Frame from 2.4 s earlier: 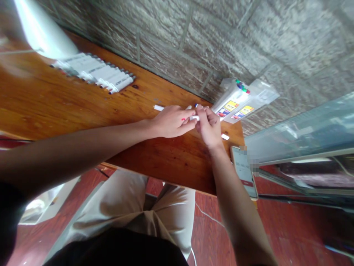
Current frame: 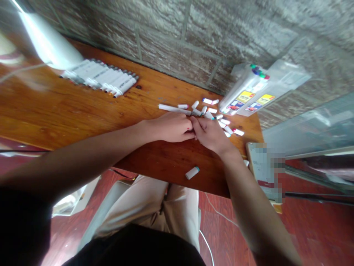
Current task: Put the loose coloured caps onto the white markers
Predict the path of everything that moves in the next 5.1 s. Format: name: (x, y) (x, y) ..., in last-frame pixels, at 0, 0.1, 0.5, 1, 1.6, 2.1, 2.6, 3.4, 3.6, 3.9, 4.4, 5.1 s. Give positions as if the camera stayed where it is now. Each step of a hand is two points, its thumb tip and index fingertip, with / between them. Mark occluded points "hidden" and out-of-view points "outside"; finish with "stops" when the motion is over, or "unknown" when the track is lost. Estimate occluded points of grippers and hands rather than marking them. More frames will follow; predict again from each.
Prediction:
white marker cap with teal end: (192, 173) (192, 173) (196, 144) (202, 96) (205, 93) (187, 91) (187, 89) (189, 91) (191, 89) (199, 82) (201, 96) (196, 94)
left hand: (195, 134)/(188, 132) (197, 133)/(188, 133) (197, 134)/(183, 135) (198, 93)/(193, 118) (205, 102)/(194, 116) (188, 84)/(180, 104) (186, 81)/(180, 101) (198, 75)/(190, 94) (199, 79)/(189, 98) (203, 87)/(197, 99) (199, 101)/(198, 100) (197, 100)/(189, 108)
right hand: (192, 116)/(194, 133) (196, 131)/(197, 137) (179, 173)/(186, 173) (226, 59)/(207, 98) (223, 73)/(204, 100) (192, 85)/(181, 115) (193, 80)/(181, 108) (198, 83)/(184, 110) (198, 84)/(183, 110) (204, 79)/(193, 102) (196, 87)/(190, 108) (200, 87)/(191, 112)

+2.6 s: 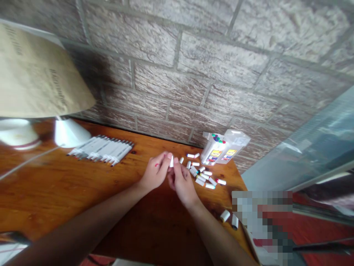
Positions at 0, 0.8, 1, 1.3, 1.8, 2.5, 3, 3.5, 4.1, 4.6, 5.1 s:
white marker cap with teal end: (171, 161) (173, 163) (174, 160) (179, 155) (182, 163) (179, 162) stops
left hand: (170, 153)/(168, 165) (177, 153)/(175, 160) (178, 155)/(175, 163) (182, 160)/(180, 162) (182, 166)/(182, 163) (180, 166)/(175, 171) stops
right hand: (175, 155)/(169, 172) (179, 154)/(172, 173) (179, 154)/(171, 172) (183, 150)/(178, 167) (179, 153)/(177, 169) (181, 154)/(178, 172) (179, 154)/(177, 172) (179, 155)/(175, 174) stops

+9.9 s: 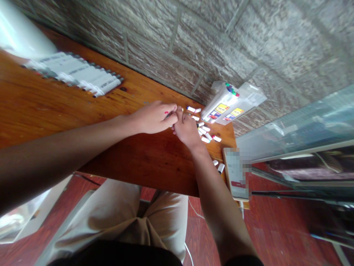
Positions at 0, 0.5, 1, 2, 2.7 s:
white marker cap with teal end: (142, 138) (104, 170) (104, 170) hidden hidden
left hand: (174, 114)/(173, 118) (174, 121)/(172, 123) (174, 126)/(170, 128) (174, 123)/(172, 124) (174, 122)/(171, 123)
right hand: (175, 107)/(168, 119) (174, 116)/(171, 123) (174, 112)/(172, 125) (174, 108)/(173, 124) (174, 106)/(173, 123)

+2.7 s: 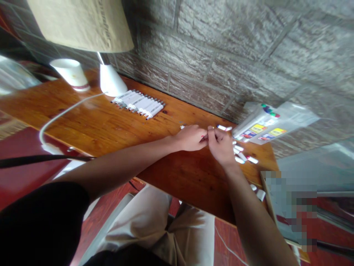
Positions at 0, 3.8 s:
right hand: (209, 125)/(206, 139) (147, 126)/(148, 134)

